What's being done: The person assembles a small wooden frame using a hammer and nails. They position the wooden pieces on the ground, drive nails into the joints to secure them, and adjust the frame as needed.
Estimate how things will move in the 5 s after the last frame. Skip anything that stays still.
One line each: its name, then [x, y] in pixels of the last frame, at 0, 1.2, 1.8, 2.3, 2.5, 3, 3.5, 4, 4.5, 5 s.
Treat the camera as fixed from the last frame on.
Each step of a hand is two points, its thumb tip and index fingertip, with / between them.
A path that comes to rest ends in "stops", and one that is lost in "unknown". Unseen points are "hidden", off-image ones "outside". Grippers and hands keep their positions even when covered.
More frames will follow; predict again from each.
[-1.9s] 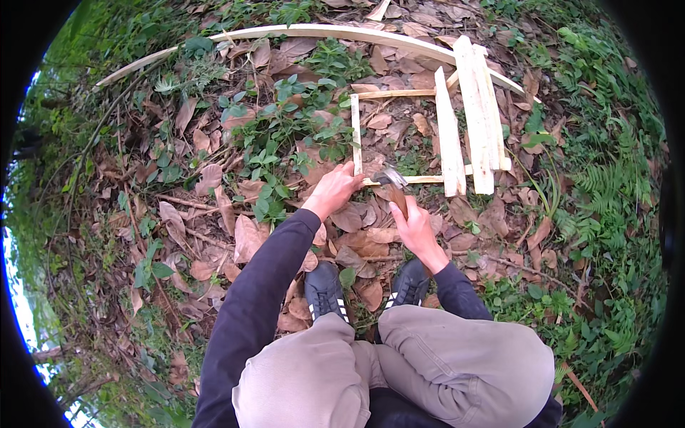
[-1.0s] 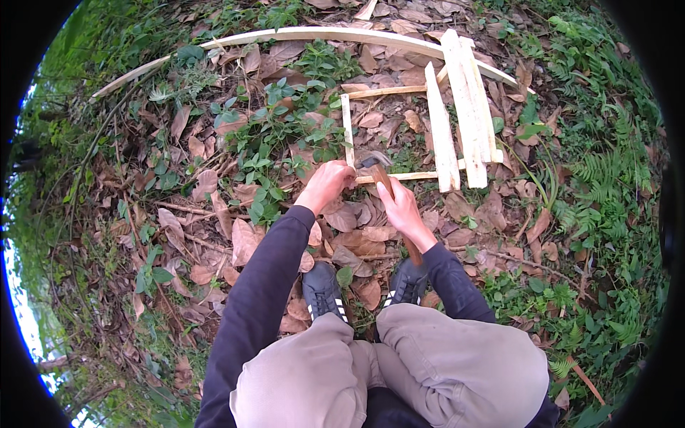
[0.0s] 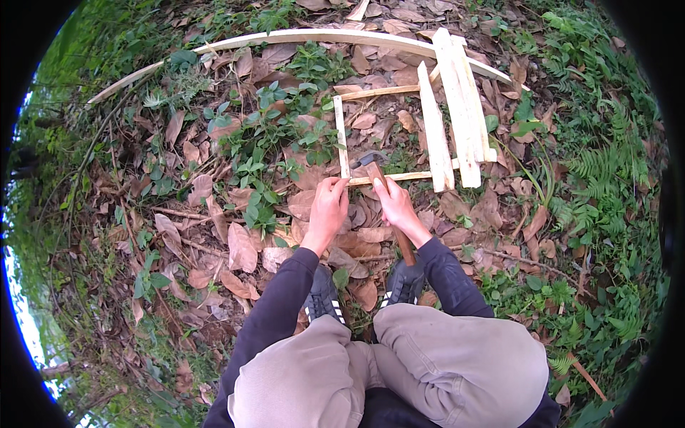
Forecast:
claw hammer with wooden handle: [380, 183] [393, 176] [385, 188] [382, 186] [384, 182] [384, 182] [382, 184] [390, 180] [378, 189] [380, 188]
left hand: [346, 193]/[346, 179] [374, 207]/[368, 178] [376, 212]/[367, 181] [367, 217]/[363, 188] [335, 186]/[335, 175] [346, 177]/[343, 194] [347, 177]/[349, 194] stops
right hand: [376, 181]/[377, 189] [389, 179]/[395, 172] [385, 196]/[390, 194] [382, 191]/[385, 187] [384, 185]/[385, 185] [383, 186]/[386, 186] [382, 189]/[386, 190] [388, 187]/[391, 182] [379, 199]/[388, 196] [381, 196]/[390, 191]

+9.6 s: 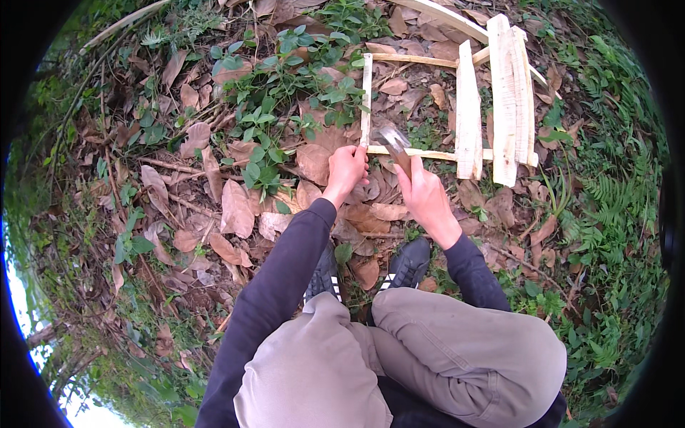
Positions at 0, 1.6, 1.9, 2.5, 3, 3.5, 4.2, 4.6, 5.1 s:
left hand: [365, 144]/[367, 161] [362, 141]/[365, 158] [365, 144]/[368, 162] [365, 145]/[362, 159] [367, 153]/[362, 145] stops
right hand: [397, 170]/[409, 166] [395, 166]/[408, 159] [397, 176]/[410, 171] [399, 159]/[405, 154] [397, 159]/[398, 158] [399, 158]/[400, 163] [401, 155]/[399, 164] [406, 161]/[412, 157] [399, 170]/[409, 163]

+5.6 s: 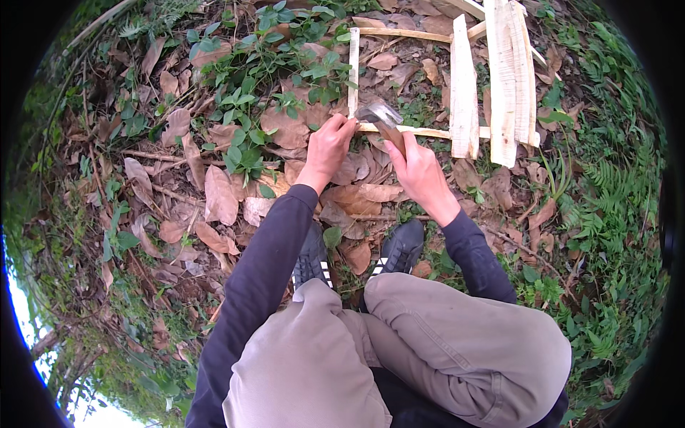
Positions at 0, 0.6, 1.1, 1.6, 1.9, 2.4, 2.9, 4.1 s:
claw hammer with wooden handle: [390, 131] [395, 130] [391, 136] [386, 141] [390, 128] [393, 128] [388, 126] [394, 118]

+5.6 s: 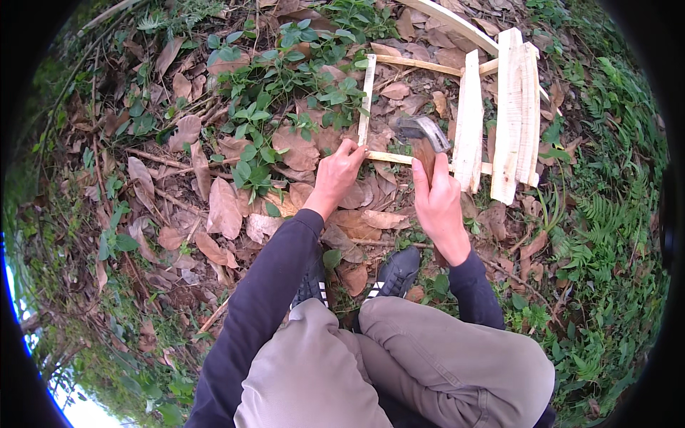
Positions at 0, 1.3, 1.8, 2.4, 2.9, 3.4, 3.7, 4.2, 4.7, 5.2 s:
claw hammer with wooden handle: [424, 149] [407, 140] [387, 140] [402, 140] [409, 140] [409, 142] [408, 143] [418, 154] [399, 169] [392, 165]
left hand: [364, 155]/[365, 150] [389, 188]/[392, 185] [368, 162]/[363, 157] [370, 152]/[364, 147] [385, 186]/[374, 163] [396, 193]/[378, 155] [395, 192]/[376, 154] [391, 192]/[376, 155] stops
right hand: [415, 163]/[427, 161] [392, 151]/[414, 147] [382, 149]/[403, 145] [391, 151]/[410, 148] [395, 150]/[414, 146] [393, 150]/[413, 146] [392, 150]/[412, 147] [410, 162]/[416, 158] [398, 185]/[407, 173] [393, 179]/[405, 168]

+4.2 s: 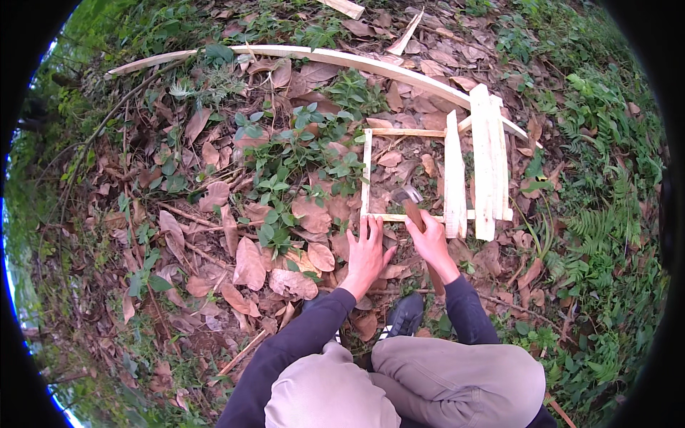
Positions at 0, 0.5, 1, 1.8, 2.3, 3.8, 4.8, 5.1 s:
claw hammer with wooden handle: [413, 212] [397, 227] [391, 224] [397, 219] [397, 226] [402, 230] [398, 231] [396, 228]
right hand: [407, 220]/[412, 216] [397, 240]/[404, 230] [392, 236]/[402, 226] [394, 235]/[403, 226] [396, 237]/[404, 232] [398, 243]/[405, 236] [402, 254]/[408, 250] [400, 247]/[409, 244]

